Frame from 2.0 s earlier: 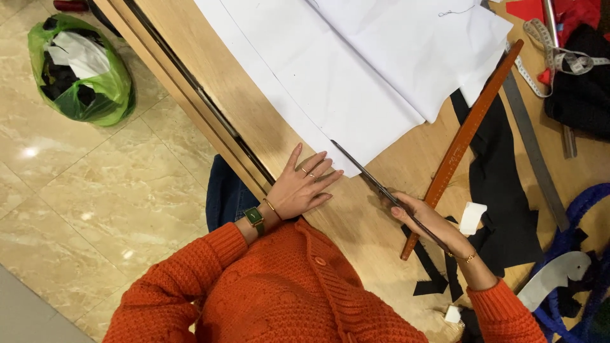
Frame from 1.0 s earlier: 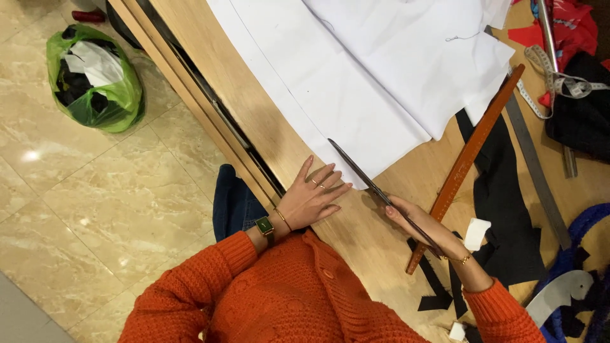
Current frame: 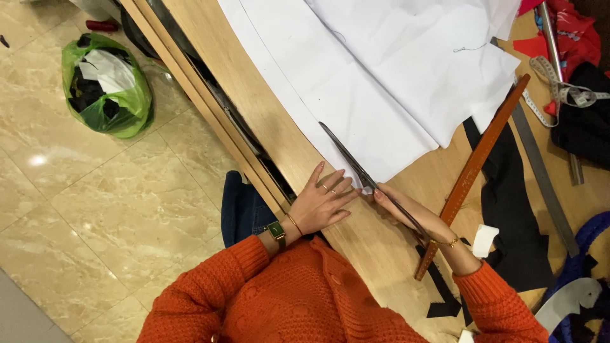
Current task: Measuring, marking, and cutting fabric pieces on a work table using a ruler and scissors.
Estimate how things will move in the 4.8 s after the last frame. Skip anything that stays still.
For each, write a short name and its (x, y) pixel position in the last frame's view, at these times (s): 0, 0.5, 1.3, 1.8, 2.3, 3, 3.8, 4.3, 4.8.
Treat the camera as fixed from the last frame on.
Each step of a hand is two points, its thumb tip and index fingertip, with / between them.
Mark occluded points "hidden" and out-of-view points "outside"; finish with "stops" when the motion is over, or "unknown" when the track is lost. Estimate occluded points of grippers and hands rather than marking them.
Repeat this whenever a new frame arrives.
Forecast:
large tailor's scissors: (369, 181) (366, 180) (356, 167) (344, 152) (332, 134) (328, 129) (321, 118) (318, 117) (308, 105)
left hand: (354, 214)/(360, 192) (353, 214)/(360, 192) (350, 215)/(357, 194) (349, 214)/(357, 193) (348, 215)/(358, 192) (312, 135)/(302, 125) (280, 81)/(251, 38) stops
right hand: (368, 184)/(365, 200) (366, 181)/(374, 203) (352, 168)/(361, 190) (342, 153)/(351, 178) (325, 135)/(334, 163) (325, 133)/(336, 159) (318, 119)/(327, 147) (316, 117)/(324, 146) (305, 104)/(312, 134)

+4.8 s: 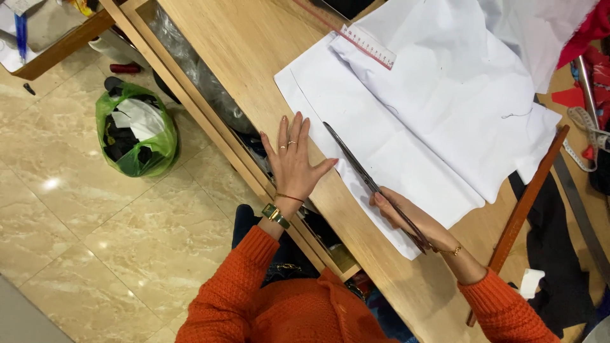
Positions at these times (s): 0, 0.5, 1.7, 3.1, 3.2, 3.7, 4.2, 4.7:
large tailor's scissors: (372, 185) (368, 183) (349, 161) (331, 141) (331, 140) (328, 134) (336, 140) (393, 230)
long white fabric strip: hidden hidden hidden hidden hidden hidden (327, 159) (334, 173)
left hand: (338, 159)/(308, 119) (338, 159)/(307, 119) (335, 161)/(302, 121) (332, 158)/(302, 119) (331, 159)/(302, 119) (330, 158)/(302, 119) (323, 153)/(301, 118) (279, 88)/(269, 78)
right hand: (372, 189)/(374, 209) (368, 187)/(372, 207) (346, 165)/(352, 187) (328, 141)/(334, 169) (329, 140)/(333, 168) (324, 135)/(330, 162) (336, 153)/(339, 173) (392, 243)/(379, 243)

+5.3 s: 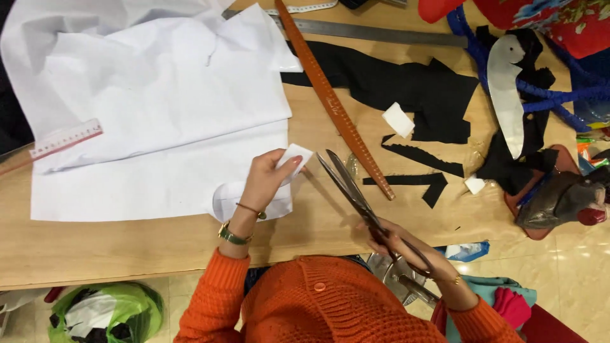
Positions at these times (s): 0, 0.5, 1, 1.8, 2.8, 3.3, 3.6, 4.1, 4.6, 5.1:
large tailor's scissors: (367, 212) (382, 194) (376, 192) (355, 169) (338, 199) (327, 212) (348, 212) (323, 242) (334, 250) (320, 238)
long white fabric strip: (229, 198) (247, 197) (247, 198) (301, 178) (153, 230) (153, 231) (160, 232) (170, 226) (182, 220) (182, 219)
left hand: (296, 163)/(297, 161) (337, 160)/(338, 161) (339, 159)/(339, 161) (276, 137)/(276, 123) (69, 251)/(35, 258) (227, 202)/(227, 198) (274, 199)/(271, 180) (276, 199)/(265, 182) (259, 196)/(255, 187) (262, 201)/(260, 190)
right hand: (387, 234)/(355, 232) (401, 213)/(368, 198) (388, 204)/(371, 200) (325, 218)/(340, 198) (324, 225)/(333, 223) (311, 234)/(320, 236) (339, 232)/(340, 237) (329, 253)/(309, 239) (343, 261)/(323, 261) (336, 249)/(317, 244)

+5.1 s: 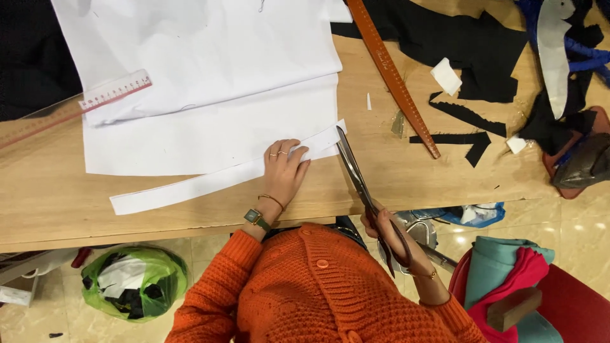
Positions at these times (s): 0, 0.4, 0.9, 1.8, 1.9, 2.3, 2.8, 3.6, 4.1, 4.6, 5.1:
large tailor's scissors: (366, 196) (357, 192) (358, 188) (329, 176) (326, 178) (332, 191) (365, 173) (403, 138) (403, 126) stops
long white fabric strip: (232, 176) (234, 176) (235, 177) (242, 171) (239, 171) (273, 164) (252, 173) (270, 159) (232, 171) (231, 174) (225, 178)
left hand: (308, 160)/(306, 149) (309, 161)/(306, 150) (309, 163)/(307, 150) (139, 206)/(128, 210) (135, 203)/(128, 207) (251, 161)/(232, 145) (318, 145)/(306, 121) (260, 111)/(245, 102) (118, 192)/(93, 197) (191, 183)/(174, 177) (303, 183)/(302, 175)
right hand: (385, 206)/(362, 202) (363, 202)/(351, 189) (365, 195)/(350, 203) (340, 190)/(322, 177) (340, 195)/(321, 179) (365, 210)/(333, 187) (392, 189)/(361, 177) (398, 158)/(401, 134) (406, 156)/(415, 125) (405, 149)/(413, 122) (344, 135)/(343, 124)

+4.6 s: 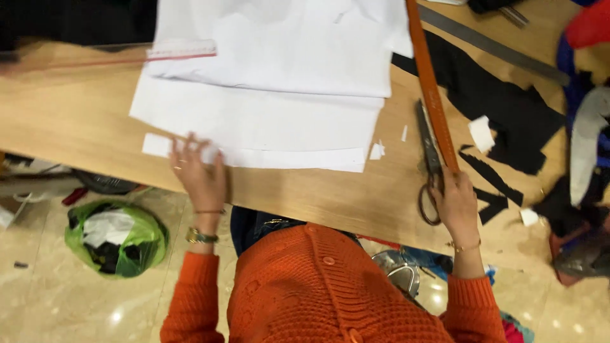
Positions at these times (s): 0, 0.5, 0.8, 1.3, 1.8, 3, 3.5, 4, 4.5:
large tailor's scissors: (431, 162) (434, 166) (434, 166) (434, 166) (434, 166) (427, 167) (460, 133) (509, 50) (500, 54)
small white fabric offcuts: (377, 151) (381, 151) (393, 154) (304, 171) (145, 239) hidden hidden hidden hidden
left hand: (221, 154)/(209, 143) (325, 187)/(327, 180) (344, 185)/(347, 175) (293, 158)/(310, 151) (129, 238)/(131, 235) (329, 174)/(326, 149) (347, 171)/(336, 146) (343, 167)/(333, 144) (341, 166)/(329, 143)
right hand: (428, 186)/(443, 163) (376, 155)/(379, 144) (390, 155)/(390, 155) (333, 171)/(329, 162) (321, 181)/(316, 176) (431, 210)/(449, 193) (470, 169)/(487, 156) (519, 78)/(538, 59) (472, 125)/(481, 115)

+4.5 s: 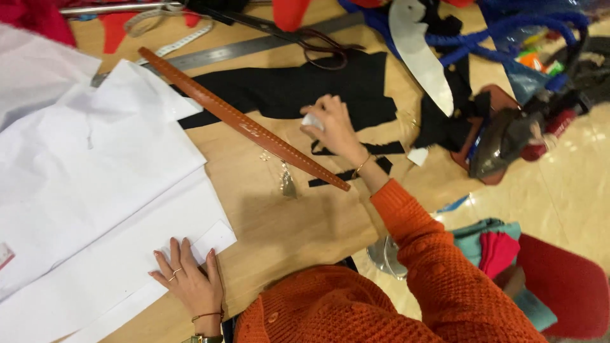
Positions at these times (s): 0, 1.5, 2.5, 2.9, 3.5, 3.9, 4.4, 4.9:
rectangular white fabric scrap: (312, 121) (397, 151) (296, 55) (179, 290) outside hidden hidden hidden
small white tailor's chalk: (417, 155) hidden (292, 22) hidden hidden hidden (277, 23) (277, 23)
left hand: (210, 252)/(184, 240) (237, 246)/(217, 231) (233, 242)/(203, 230) (189, 294)/(165, 281) outside outside outside outside
right hand: (304, 121)/(304, 108) (399, 143)/(402, 149) (289, 39)/(283, 34) (171, 300)/(154, 287) outside outside/(133, 329) (177, 302)/(166, 277) (216, 256)/(208, 232)

